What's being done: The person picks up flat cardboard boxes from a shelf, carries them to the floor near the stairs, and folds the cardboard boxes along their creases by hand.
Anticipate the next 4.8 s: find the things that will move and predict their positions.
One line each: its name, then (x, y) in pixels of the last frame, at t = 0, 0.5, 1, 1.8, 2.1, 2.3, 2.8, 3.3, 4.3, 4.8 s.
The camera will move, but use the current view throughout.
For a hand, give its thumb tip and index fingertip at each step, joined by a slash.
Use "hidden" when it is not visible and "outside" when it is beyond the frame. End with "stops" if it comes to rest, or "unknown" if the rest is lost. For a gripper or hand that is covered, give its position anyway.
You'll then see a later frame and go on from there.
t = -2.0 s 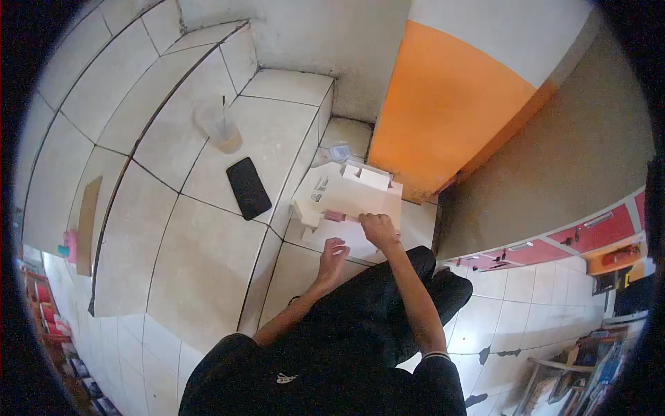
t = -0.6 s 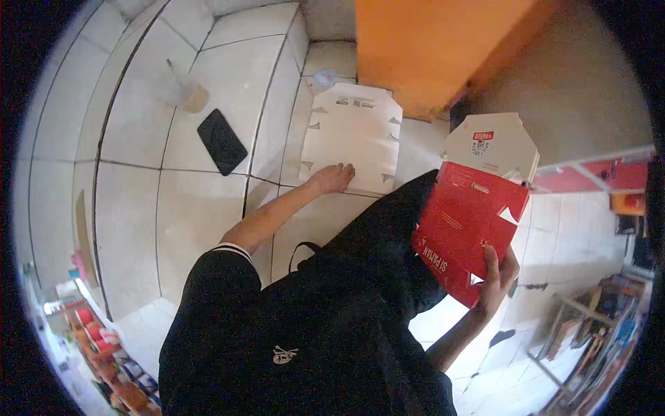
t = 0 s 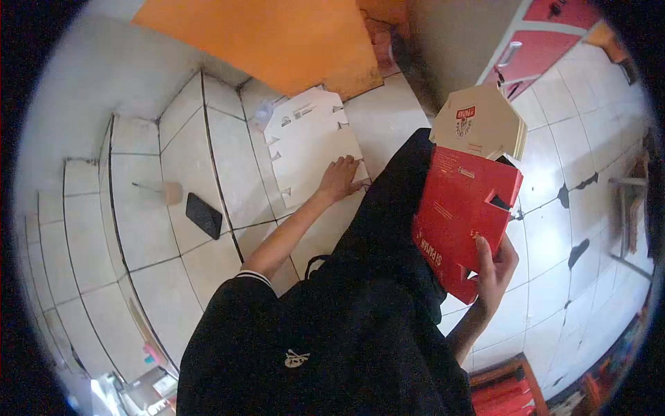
stack of red and white cardboard box blanks: (312, 146) (312, 150) (263, 136) (182, 159) (207, 149) (227, 144) (441, 220) (448, 219) (447, 220) (443, 226)
stack of creased red and white cardboard box blanks: (470, 192) (475, 200) (417, 171) (315, 148) (316, 146) (312, 154) stops
left hand: (361, 184)/(357, 162) (364, 178)/(355, 164) (236, 153)/(239, 141) (153, 250)/(160, 242) (174, 237)/(173, 224) (183, 240)/(201, 225) (443, 307)/(455, 290) (401, 195)/(398, 178) (404, 213)/(401, 193) (377, 254)/(389, 234)
right hand: (483, 235)/(482, 223) (486, 243)/(486, 231) (423, 214)/(429, 212) (269, 187)/(277, 184) (274, 189)/(284, 179) (326, 167)/(328, 165) (474, 261)/(477, 252) (478, 262)/(482, 249) (440, 300)/(460, 289) (437, 303)/(457, 287)

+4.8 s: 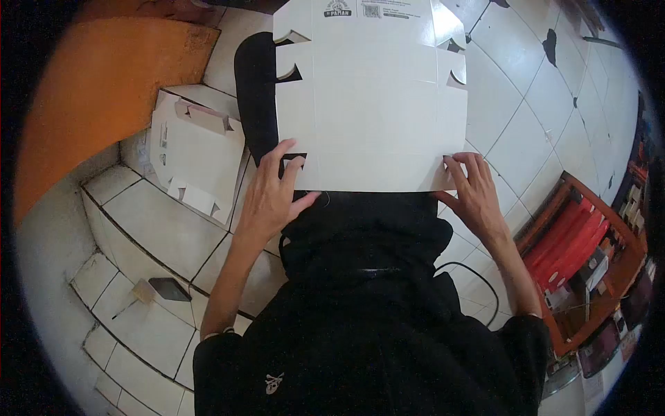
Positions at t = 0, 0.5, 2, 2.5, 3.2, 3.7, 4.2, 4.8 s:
stack of red and white cardboard box blanks: (371, 99) (375, 90) (385, 87) (385, 85) (387, 65) (387, 76) (393, 122) (389, 72)
left hand: (314, 196)/(303, 165) (307, 190)/(301, 158) (332, 166)/(338, 152) (356, 172)/(367, 153) (346, 151)/(358, 142) (330, 202)/(341, 165) (311, 183)/(315, 164) (298, 86)/(294, 92)
right hand: (437, 195)/(446, 159) (437, 198)/(447, 165) (434, 190)/(429, 164) (424, 193)/(418, 163) (437, 155)/(425, 151) (444, 176)/(430, 169) (488, 217)/(474, 206) (476, 107)/(478, 95)

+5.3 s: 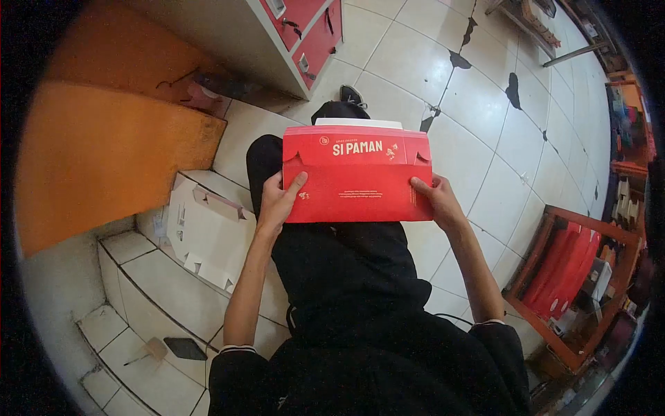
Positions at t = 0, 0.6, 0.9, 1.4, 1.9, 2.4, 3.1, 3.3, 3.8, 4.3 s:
stack of red and white cardboard box blanks: (357, 175) (342, 209) (323, 203) (371, 192) (370, 187) (363, 189) (358, 199) (352, 204) (356, 221) (356, 188)
left hand: (305, 174)/(301, 172) (297, 232)/(306, 221) (287, 254)/(283, 228) (302, 202)/(307, 182) (307, 128)/(306, 135) (309, 133)/(310, 136) (317, 135)/(317, 138) (316, 133)/(320, 138) (309, 128)/(324, 146) (314, 109)/(319, 117)
right hand: (412, 179)/(409, 175) (385, 266)/(412, 227) (422, 253)/(410, 236) (446, 203)/(444, 196) (448, 212)/(448, 195) (339, 125)/(338, 104) (333, 151)/(333, 123) (333, 160)/(335, 124) (333, 181)/(340, 140) (340, 180)/(335, 129)

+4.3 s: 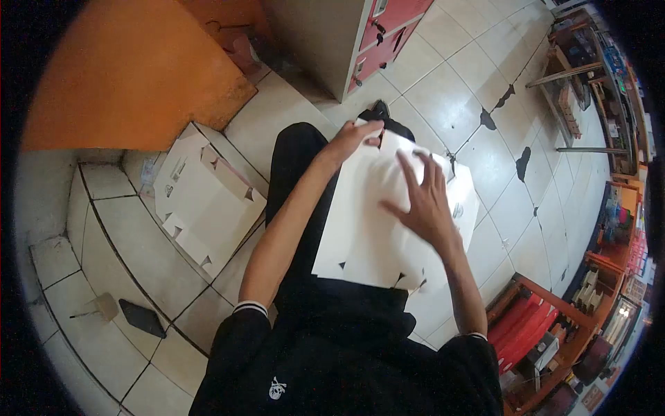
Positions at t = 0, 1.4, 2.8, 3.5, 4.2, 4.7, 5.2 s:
stack of red and white cardboard box blanks: (391, 213) (403, 191) (399, 196) stops
left hand: (381, 122)/(380, 132) (328, 136)/(335, 140) (321, 216)/(340, 222) (312, 215)/(339, 221) (313, 222)/(337, 225) (312, 222)/(336, 225) (311, 228)/(337, 236)
right hand: (386, 202)/(405, 154) (377, 263)/(373, 249) (372, 269)/(371, 238) (373, 265)/(371, 235) (373, 267)/(374, 245) (375, 273)/(376, 245) (376, 272)/(376, 244)

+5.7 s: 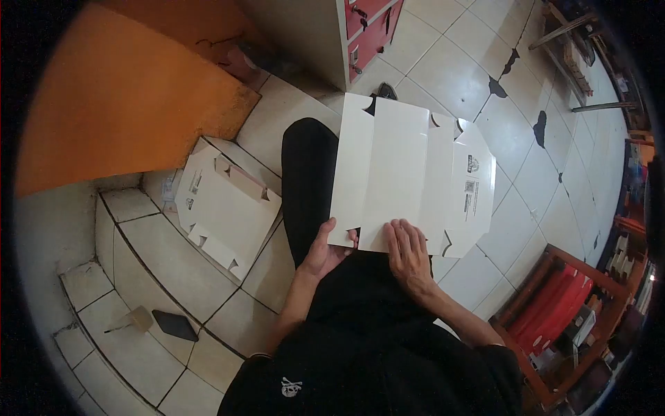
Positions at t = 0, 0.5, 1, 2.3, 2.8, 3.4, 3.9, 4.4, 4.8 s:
stack of red and white cardboard box blanks: (409, 179) (417, 178) (424, 191) (415, 210) (417, 200) (408, 203) (412, 198) (400, 208) (406, 204)
left hand: (331, 215)/(350, 224) (335, 223)/(331, 211) (352, 238)/(357, 227) (358, 273)/(360, 261) (351, 258)/(354, 246) (382, 259)/(372, 252) (384, 247)/(371, 239) (360, 268)/(360, 258) (342, 253)/(351, 242)
right hand: (394, 246)/(392, 224) (399, 242)/(397, 223) (404, 260)/(405, 239) (406, 280)/(404, 266) (403, 255)/(405, 249) (416, 292)/(427, 256) (425, 271)/(424, 253) (416, 267)/(415, 266) (396, 266)/(397, 252)

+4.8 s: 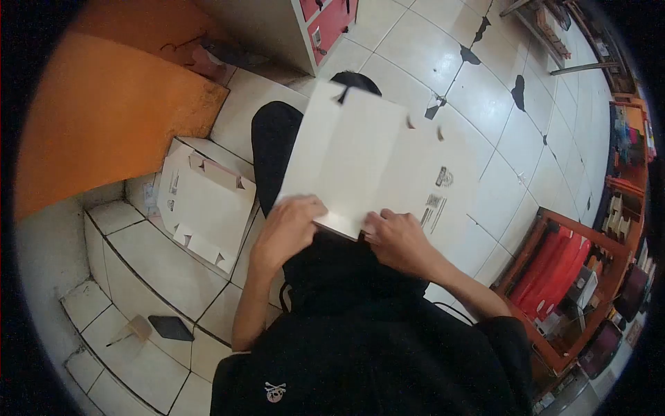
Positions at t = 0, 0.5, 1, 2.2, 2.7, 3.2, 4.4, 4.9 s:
stack of red and white cardboard box blanks: (376, 172) (373, 179) (349, 171) (359, 160) (359, 158) (356, 158) (327, 161) (329, 157)
left hand: (316, 229)/(324, 217) (369, 242)/(351, 210) (274, 175)/(276, 158) (269, 167)/(274, 160) (268, 169)/(273, 161) (269, 169)/(274, 163) (371, 234)/(374, 204) (352, 221)/(359, 205)
right hand: (374, 237)/(373, 223) (357, 145)/(359, 129) (431, 131)/(436, 120) (454, 223)/(427, 200) (442, 223)/(426, 203) (438, 216)/(429, 202) (410, 213)/(405, 204) (406, 207)/(400, 203)

